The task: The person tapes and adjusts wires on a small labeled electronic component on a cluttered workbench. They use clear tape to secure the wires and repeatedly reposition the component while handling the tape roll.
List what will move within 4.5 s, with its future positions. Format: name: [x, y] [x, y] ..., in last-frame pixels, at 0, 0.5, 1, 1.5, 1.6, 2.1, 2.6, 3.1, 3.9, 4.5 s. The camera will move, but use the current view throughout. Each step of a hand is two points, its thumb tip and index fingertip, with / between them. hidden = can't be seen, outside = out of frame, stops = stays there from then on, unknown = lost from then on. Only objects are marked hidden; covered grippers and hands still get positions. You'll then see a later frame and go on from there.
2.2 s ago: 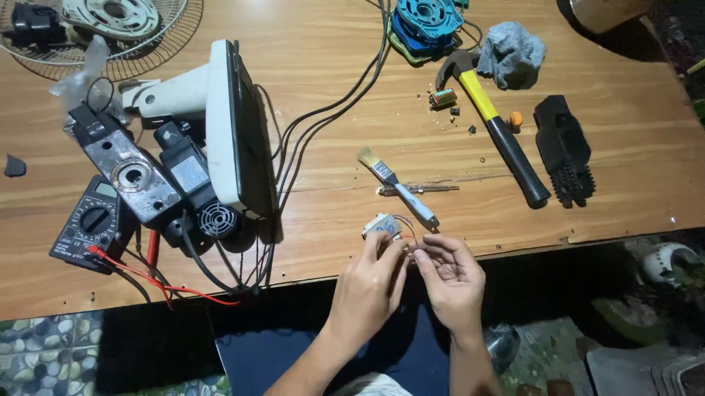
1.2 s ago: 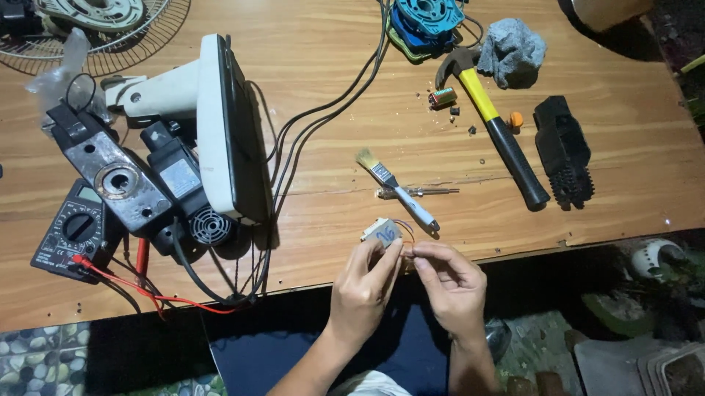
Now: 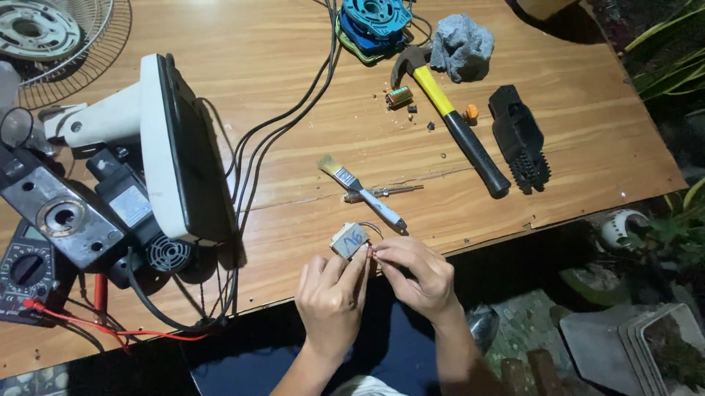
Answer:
right hand: [378, 260]/[379, 254] [382, 252]/[382, 243] [385, 251]/[387, 254] [392, 243]/[390, 243] [391, 241]/[389, 243] [389, 246]/[391, 242] [388, 246]/[391, 244] [387, 250]/[389, 244] [393, 249]/[389, 248] [396, 250]/[391, 259]

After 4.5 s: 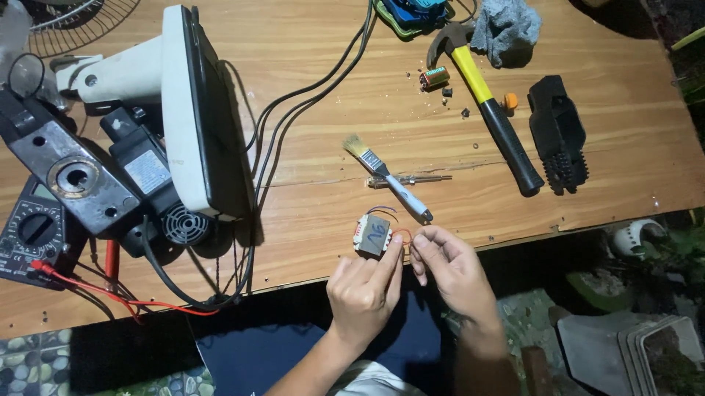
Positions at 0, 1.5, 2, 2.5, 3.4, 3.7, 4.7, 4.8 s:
roll of clear tape: hidden hidden hidden hidden [388, 313] [378, 308] [363, 309] [362, 310]
right hand: [418, 241]/[412, 250] [562, 228]/[590, 225] [546, 216]/[566, 212] [550, 230]/[564, 226] [406, 322]/[399, 300] [395, 317]/[390, 298] [376, 322]/[375, 305] [373, 324]/[372, 308]

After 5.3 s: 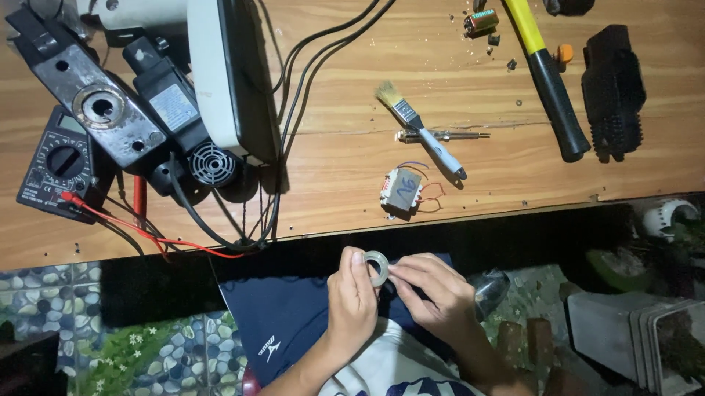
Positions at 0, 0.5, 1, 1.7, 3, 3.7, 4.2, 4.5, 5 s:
roll of clear tape: [374, 268] [379, 272] [364, 267] [389, 278] [455, 213] [451, 209] [444, 215] hidden hidden
left hand: [357, 257]/[370, 273] [360, 260]/[373, 276] [347, 250]/[362, 278] [376, 258]/[381, 287] [428, 235]/[417, 208] [427, 203]/[428, 190] [434, 207]/[432, 188] [439, 209]/[432, 191] [433, 207]/[430, 200]
right hand: [392, 277]/[390, 271] [397, 273]/[400, 271] [450, 249]/[443, 243] [408, 270]/[405, 272] [488, 203]/[484, 204] [463, 190]/[460, 193] [450, 192]/[448, 190] [450, 194]/[445, 192] [443, 201]/[439, 196]

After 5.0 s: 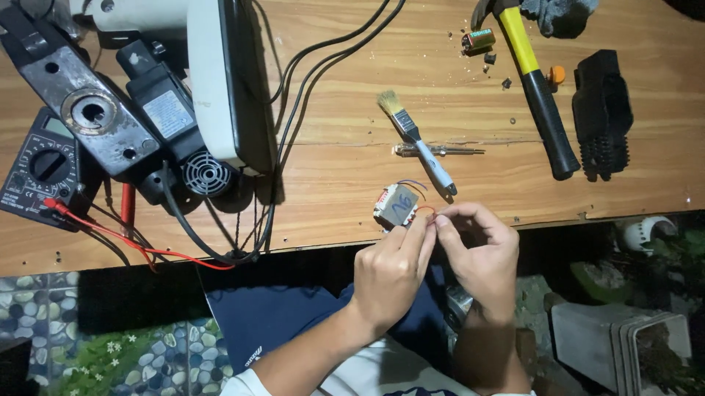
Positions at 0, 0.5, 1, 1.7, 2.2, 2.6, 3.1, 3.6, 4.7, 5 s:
roll of clear tape: hidden hidden hidden [425, 240] [426, 238] [432, 247] [440, 259] [450, 251] [448, 229] [443, 231]
left hand: [430, 225]/[427, 217] [430, 233]/[426, 216] [427, 237]/[427, 219] [420, 241]/[424, 215] [419, 240]/[423, 217] [418, 240]/[423, 218] [410, 240]/[415, 235] [413, 243]/[418, 227] stops
right hand: [440, 218]/[436, 213] [449, 222]/[438, 218] [434, 220]/[435, 211] [430, 228]/[429, 218] [429, 224]/[423, 212] [430, 228]/[426, 221] [442, 236]/[437, 237] [428, 234]/[429, 240] [428, 231]/[441, 219] [422, 236]/[434, 230]

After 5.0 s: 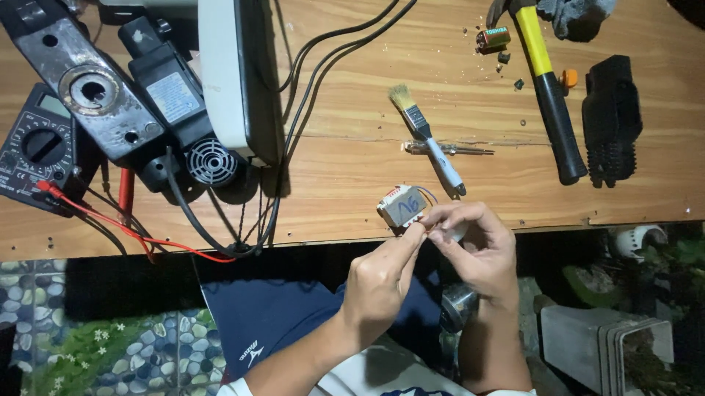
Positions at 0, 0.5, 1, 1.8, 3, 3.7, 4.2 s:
roll of clear tape: [454, 232] [458, 230] [453, 260] [454, 250] hidden [448, 250] [440, 240]
right hand: [432, 236]/[445, 230] [431, 231]/[454, 228] [448, 248]/[441, 239] [433, 233]/[434, 230] [421, 234]/[428, 230] [430, 235]/[428, 228] [428, 232]/[429, 221]

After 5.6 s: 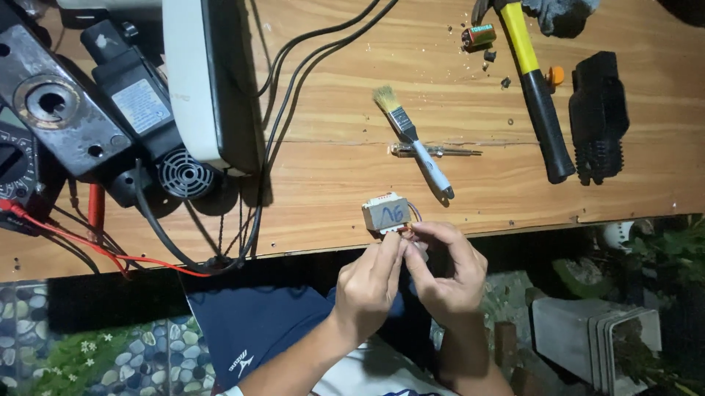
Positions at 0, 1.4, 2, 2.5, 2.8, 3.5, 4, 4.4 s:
small transformer labeled 9V with wires: [388, 213] [385, 212] [385, 212] [373, 208] [375, 210] [372, 225] stops
roll of clear tape: [419, 251] [416, 245] [408, 248] [422, 277] [423, 278] [431, 274] [427, 285] [432, 289]
left hand: [401, 249]/[401, 235] [391, 249]/[397, 229] [393, 248]/[396, 230] [368, 231]/[367, 211] [375, 237]/[378, 220] [389, 268]/[396, 249] [417, 297]/[406, 271] [420, 279]/[431, 267]
right hand: [409, 244]/[415, 227] [407, 238]/[410, 223] [403, 259]/[412, 236] [406, 273]/[411, 263] [411, 274]/[412, 256] [421, 269]/[416, 263] [419, 278]/[415, 275] [419, 279]/[421, 279]

